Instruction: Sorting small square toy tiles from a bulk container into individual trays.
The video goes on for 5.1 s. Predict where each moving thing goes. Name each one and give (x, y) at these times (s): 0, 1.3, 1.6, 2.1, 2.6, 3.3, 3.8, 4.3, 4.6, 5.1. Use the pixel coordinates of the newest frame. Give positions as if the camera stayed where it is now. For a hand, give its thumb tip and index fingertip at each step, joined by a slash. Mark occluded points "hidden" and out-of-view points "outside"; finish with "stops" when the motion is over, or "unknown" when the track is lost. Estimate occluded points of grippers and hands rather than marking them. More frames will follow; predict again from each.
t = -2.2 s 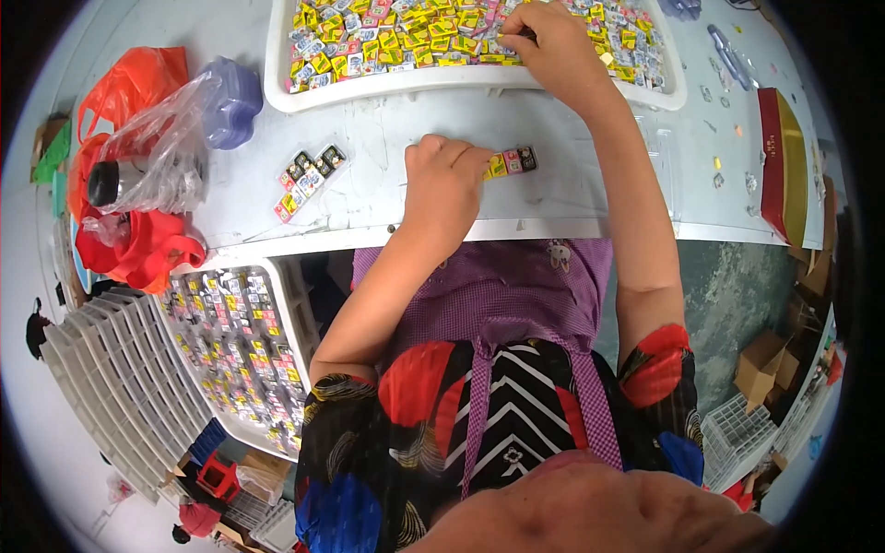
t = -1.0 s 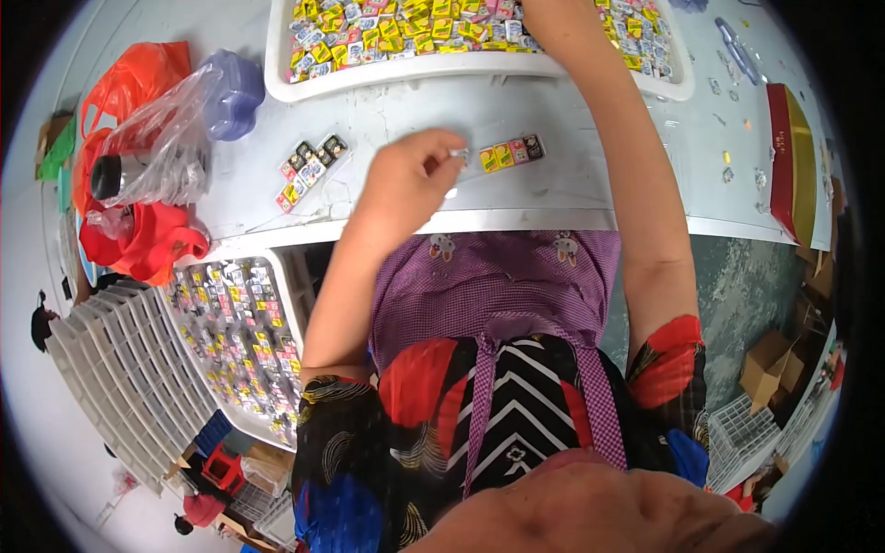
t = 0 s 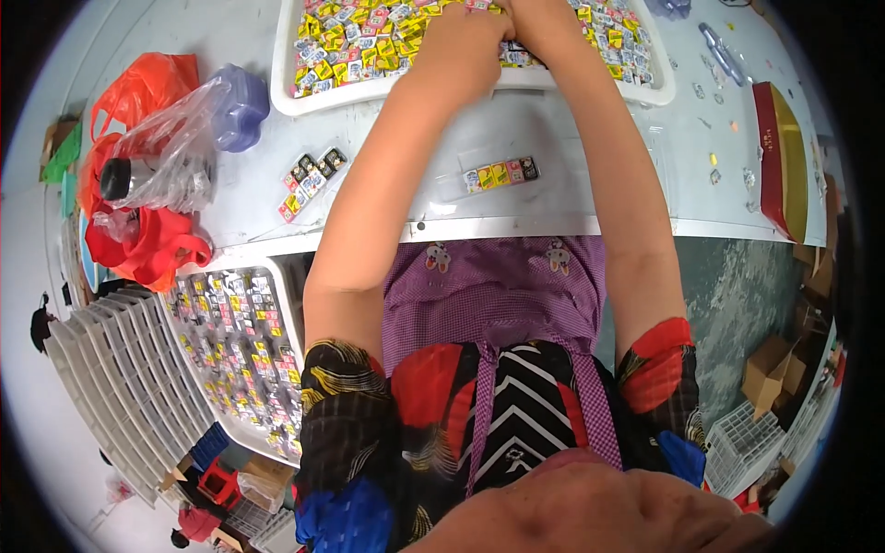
yellow tile: hidden hidden hidden hidden (513, 149) (508, 144) (636, 43) hidden hidden hidden
left hand: (490, 40)/(507, 31) (461, 186)/(469, 179) (423, 177)/(431, 165) (400, 183)/(404, 169) (426, 202)/(434, 179) (471, 247)/(476, 194) (494, 241)/(504, 185) (491, 139)/(504, 101) (489, 39)/(499, 26) (490, 30)/(489, 24)
right hand: outside outside (510, 10)/outside (463, 211)/(446, 188) (514, 167)/(497, 147) (512, 142)/(507, 130) (637, 48)/(639, 38) (550, 22)/(543, 8) (554, 22)/(557, 21) outside

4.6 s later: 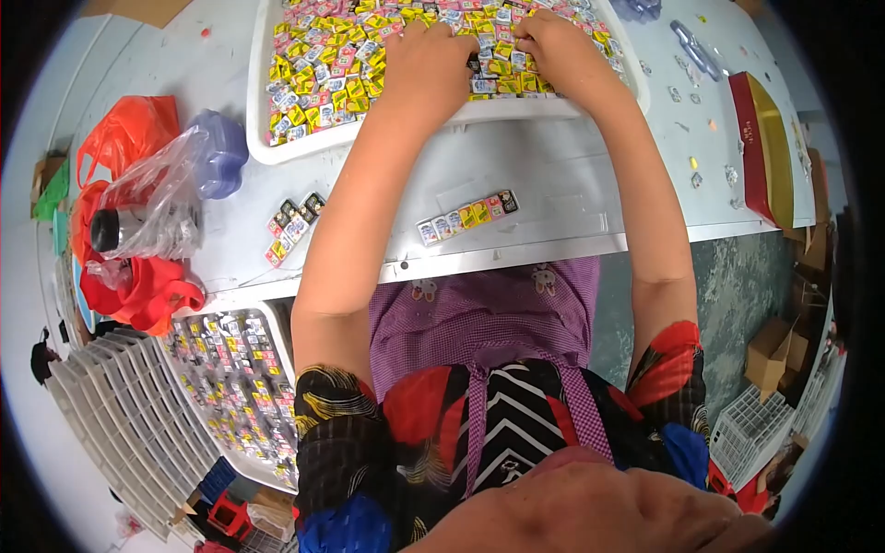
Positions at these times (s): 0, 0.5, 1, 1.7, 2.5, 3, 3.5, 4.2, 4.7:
black tile: (473, 62) hidden hidden hidden (423, 185) (444, 173) (448, 149) (463, 191) (463, 191)
yellow tile: hidden hidden hidden hidden (439, 190) (461, 179) hidden hidden hidden
black tile: hidden hidden hidden hidden hidden (410, 189) (408, 151) (419, 185) (450, 193)
left hand: (460, 67)/(469, 52) (461, 57)/(459, 50) (392, 19)/(399, 20) (471, 58)/(470, 52) (415, 183)/(413, 169) (442, 176)/(435, 160) (442, 143)/(441, 130) (435, 192)/(446, 160) (449, 197)/(448, 184)
right hand: (524, 43)/(528, 41) (590, 4)/outside outside (523, 12)/outside (472, 202)/(474, 188) (490, 184)/(485, 176) (541, 166)/(537, 129) (523, 173)/(518, 140) (534, 165)/(532, 144)

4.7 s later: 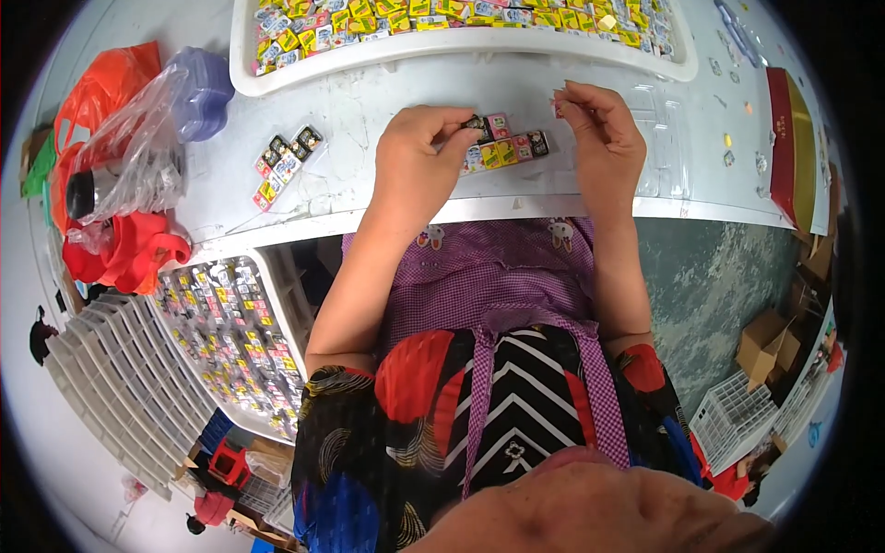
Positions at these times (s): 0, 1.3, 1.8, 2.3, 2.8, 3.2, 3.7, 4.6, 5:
clear plastic tile tray: (498, 147) (474, 147) (292, 150) (271, 168) stops
clear plastic tile tray: hidden hidden (624, 138) (527, 180) (412, 170) (445, 168) stops
white and blue tile: (473, 158) (449, 173) hidden hidden hidden hidden hidden hidden hidden
black tile: (483, 129) (460, 132) hidden hidden hidden hidden hidden hidden hidden
black tile: (467, 130) (448, 142) hidden hidden hidden hidden hidden hidden hidden
pink tile: (498, 126) (470, 130) hidden hidden hidden hidden hidden hidden hidden
pink tile: (559, 105) (530, 97) stops
yellow tile: hidden hidden hidden hidden hidden hidden hidden outside (477, 159)
yellow tile: hidden hidden hidden hidden hidden hidden hidden outside (441, 151)
left hand: (466, 134)/(465, 120) (431, 125)/(424, 126) (246, 158)/(246, 159) (225, 451)/(235, 442) outside outside (206, 221)/(181, 185) outside (440, 157)/(444, 129)
right hand: (565, 109)/(566, 86) (540, 154)/(529, 92) (609, 180)/(613, 145) (525, 211)/(524, 195) (446, 197)/(442, 174) (459, 189)/(456, 169) (546, 45)/(550, 16) (538, 5)/outside (479, 156)/(480, 146)

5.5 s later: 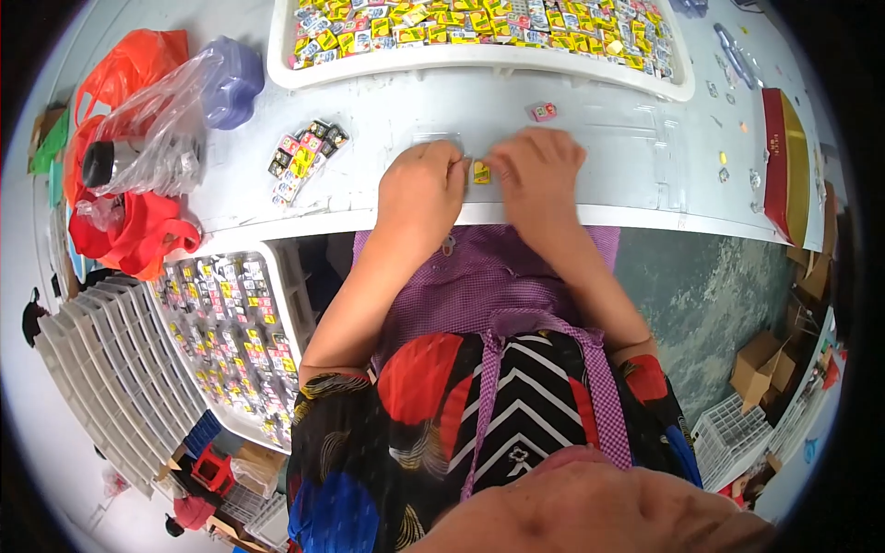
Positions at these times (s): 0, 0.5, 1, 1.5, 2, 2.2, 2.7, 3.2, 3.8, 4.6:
pink tile: (543, 111) (508, 143) (489, 152) (467, 164) (467, 164) (467, 164) (467, 164) (472, 172) (472, 184) (473, 184)
yellow tile: (466, 166) (487, 186) stops
white and blue tile: hidden hidden hidden (518, 14) outside (472, 65) (455, 171) (457, 180) stops
white and blue tile: hidden hidden hidden hidden hidden hidden (487, 163) hidden hidden (463, 176)
left hand: (458, 166)/(451, 164) (441, 163)/(446, 143) (398, 157)/(400, 137) (503, 26)/(511, 2) (521, 10)/outside (448, 59)/(450, 50) (444, 165)/(456, 156) (446, 195)/(459, 167) (439, 201)/(463, 175) (432, 211)/(459, 191)
right hand: (493, 158)/(497, 149) (505, 149)/(502, 131) (469, 201)/(456, 184) (516, 158)/(502, 132) outside outside (506, 175)/(489, 150) (508, 176)/(477, 154) (508, 178)/(487, 157) (481, 182)/(475, 156)

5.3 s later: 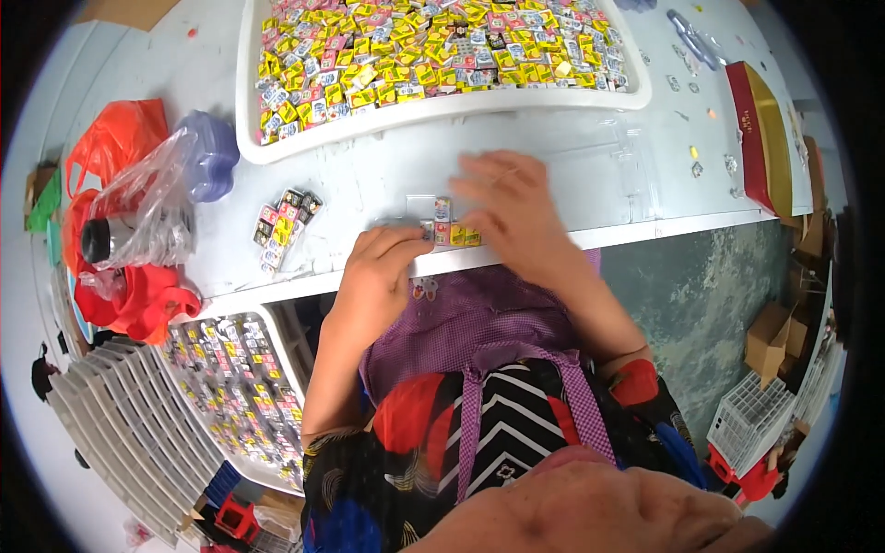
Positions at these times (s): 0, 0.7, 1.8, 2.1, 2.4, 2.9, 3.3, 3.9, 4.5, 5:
pink tile: hidden hidden (393, 121) (438, 163) (428, 175) (414, 191) (430, 208) stops
yellow tile: hidden hidden (377, 85) (427, 132) (439, 163) (488, 153) (480, 180) (465, 188) (486, 169) (477, 174)
yellow tile: hidden (587, 51) (576, 57) (475, 160) (477, 153) (520, 155) (512, 181) (496, 197) (518, 178) (509, 185)
left hand: (396, 262)/(422, 245) (492, 29)/(493, 19) (379, 107)/(387, 84) (416, 154)/(412, 127) (435, 187)/(425, 157) (410, 199)/(412, 170) (426, 217)/(432, 200) (429, 208)/(421, 200) (352, 59)/(354, 52) (358, 42)/(346, 39)
right hand: (469, 213)/(463, 178) (585, 56)/(586, 42) (592, 61)/(574, 45) (472, 139)/(446, 125) (449, 175)/(433, 150) (490, 168)/(478, 140) (482, 192)/(475, 169) (468, 201)/(460, 178) (487, 181)/(483, 162) (480, 183)/(478, 166)

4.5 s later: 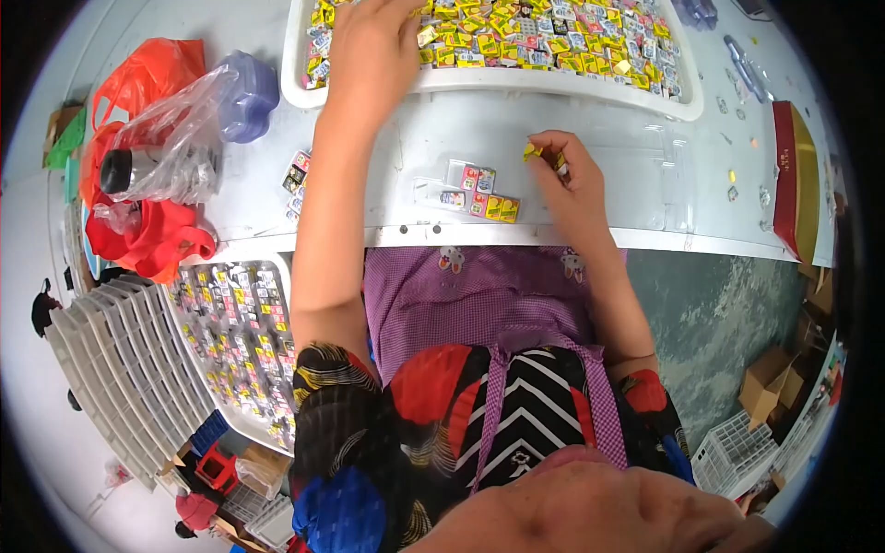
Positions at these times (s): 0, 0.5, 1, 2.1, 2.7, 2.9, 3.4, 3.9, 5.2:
yellow tile: (561, 166) (552, 171) (549, 170) (565, 158) (559, 157) (559, 154) (508, 174) (507, 169) (500, 170)
left hand: (412, 19)/(415, 13) (417, 5)/(405, 1) (552, 23)/(535, 19) (547, 25)/(544, 17) (451, 165)/(459, 161) (450, 165)/(459, 159) (425, 195)/(451, 169) (426, 206)/(435, 182) (453, 203)/(436, 191)
right hand: (530, 163)/(529, 144) (524, 164)/(524, 146) (521, 162)/(521, 144) (533, 152)/(532, 133) (528, 152)/(527, 134) (530, 151)/(528, 133) (515, 197)/(483, 175) (517, 198)/(481, 172) (508, 193)/(467, 176)

